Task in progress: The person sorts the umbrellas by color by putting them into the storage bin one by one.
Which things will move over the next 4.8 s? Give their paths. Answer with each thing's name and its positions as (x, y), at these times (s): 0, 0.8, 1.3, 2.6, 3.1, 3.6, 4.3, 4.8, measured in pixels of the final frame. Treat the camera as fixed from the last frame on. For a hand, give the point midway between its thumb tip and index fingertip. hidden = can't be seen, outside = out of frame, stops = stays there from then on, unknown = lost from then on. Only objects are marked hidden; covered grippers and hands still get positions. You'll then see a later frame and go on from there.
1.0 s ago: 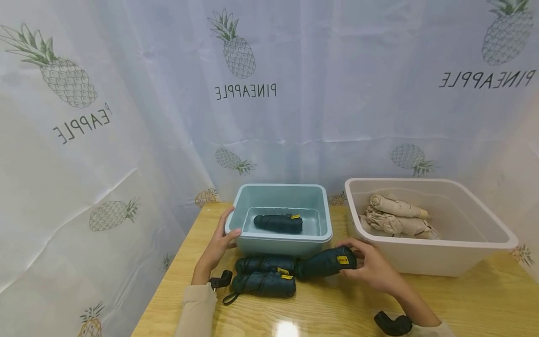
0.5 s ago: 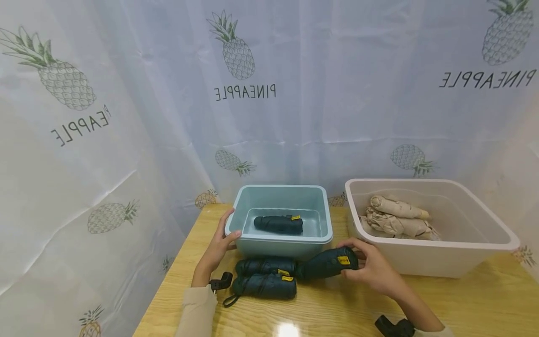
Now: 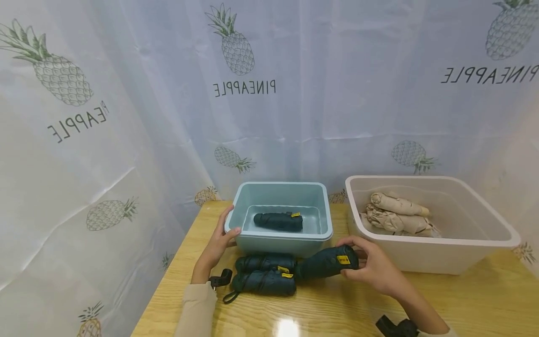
dark green folded umbrella with yellow tag: (326, 262) (326, 259) (327, 255) (313, 221) (301, 213) (292, 206) (282, 203) (278, 203)
right hand: (341, 264) (351, 261) (352, 258) (339, 222) (330, 212) (319, 204) (303, 197) (297, 199)

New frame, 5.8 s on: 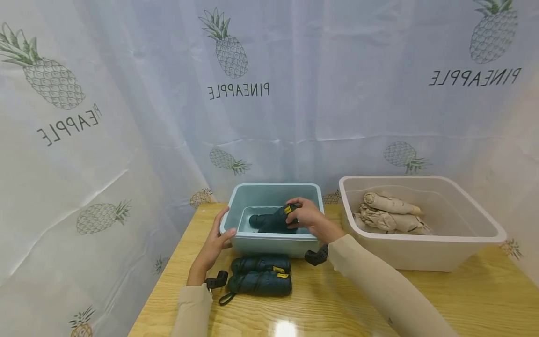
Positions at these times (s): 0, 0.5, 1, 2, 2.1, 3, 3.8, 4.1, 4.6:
dark green folded umbrella with yellow tag: (279, 219) (279, 222) (280, 229) stops
right hand: (286, 213) (287, 216) (289, 219) (288, 224) (287, 231) (282, 288) (277, 295) (278, 298) (274, 288)

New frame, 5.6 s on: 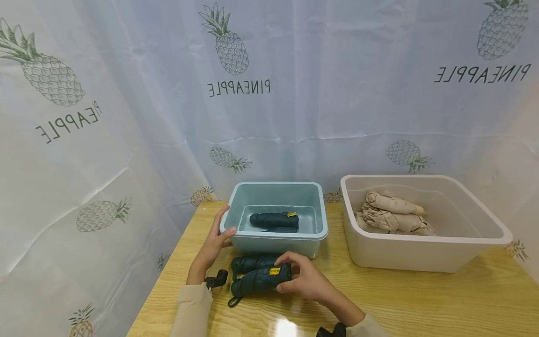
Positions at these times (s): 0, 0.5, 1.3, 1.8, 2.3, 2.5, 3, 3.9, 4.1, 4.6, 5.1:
dark green folded umbrella with yellow tag: (262, 280) (263, 278) (267, 268) (269, 265) (275, 247) (278, 230) (279, 210) (277, 195) stops
right hand: (275, 282) (277, 279) (286, 268) (290, 265) (300, 244) (302, 230) (303, 210) (296, 194) (294, 193) (290, 193) (289, 193)

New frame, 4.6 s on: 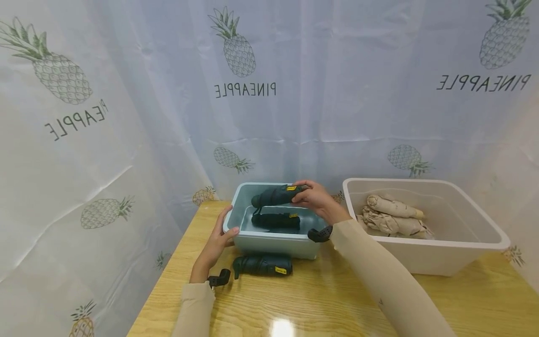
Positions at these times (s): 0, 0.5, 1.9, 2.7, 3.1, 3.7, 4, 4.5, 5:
dark green folded umbrella with yellow tag: (278, 196) (278, 196) (281, 206) stops
right hand: (293, 194) (292, 193) (295, 197) (302, 196) (300, 238) (293, 277) (290, 277) (285, 276) (282, 274)

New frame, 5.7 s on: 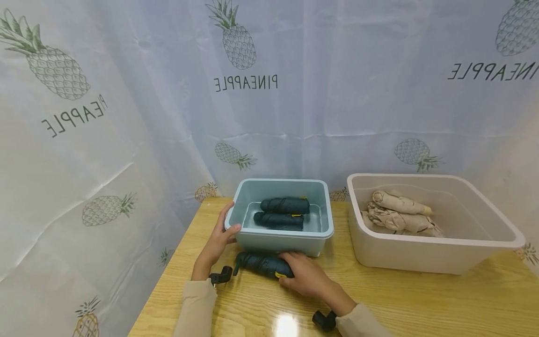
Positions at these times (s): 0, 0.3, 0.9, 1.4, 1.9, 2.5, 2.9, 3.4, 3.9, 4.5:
dark green folded umbrella with yellow tag: (265, 266) (265, 268) (266, 270) (270, 270) (272, 269) (271, 268) (271, 267) (277, 256) (289, 242) (298, 226)
right hand: (279, 272) (280, 279) (277, 274) (282, 274) (284, 274) (283, 272) (285, 269) (297, 257) (311, 245) (323, 232)

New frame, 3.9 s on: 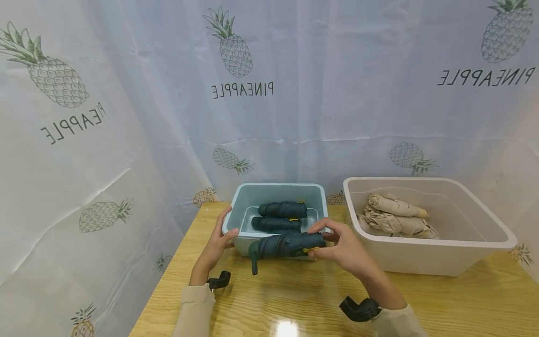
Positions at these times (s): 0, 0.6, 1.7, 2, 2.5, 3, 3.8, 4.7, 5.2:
dark green folded umbrella with yellow tag: (287, 245) (295, 229) (289, 200) (284, 194) (280, 192) (280, 194) (279, 201) (277, 207) (277, 207)
right hand: (308, 248) (321, 234) (310, 203) (303, 195) (296, 190) (294, 191) (296, 195) (298, 211) (317, 237)

